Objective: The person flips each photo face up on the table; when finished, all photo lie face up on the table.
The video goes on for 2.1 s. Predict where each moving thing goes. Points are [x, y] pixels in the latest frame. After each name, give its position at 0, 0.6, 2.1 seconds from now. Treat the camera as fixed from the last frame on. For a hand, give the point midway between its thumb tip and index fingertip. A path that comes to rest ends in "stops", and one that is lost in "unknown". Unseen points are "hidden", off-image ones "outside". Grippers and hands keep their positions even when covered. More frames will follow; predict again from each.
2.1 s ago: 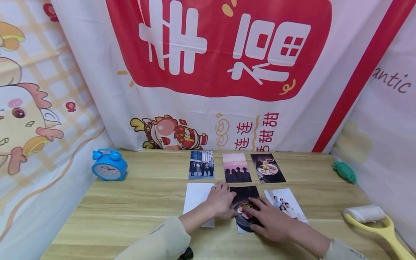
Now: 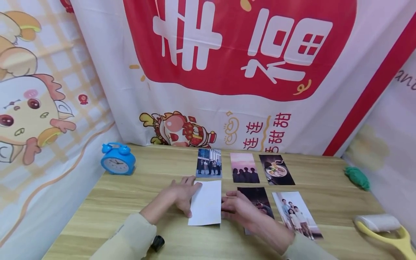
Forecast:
left hand: [194, 199] [205, 175] [197, 194]
right hand: [221, 198] [219, 190] [204, 212]

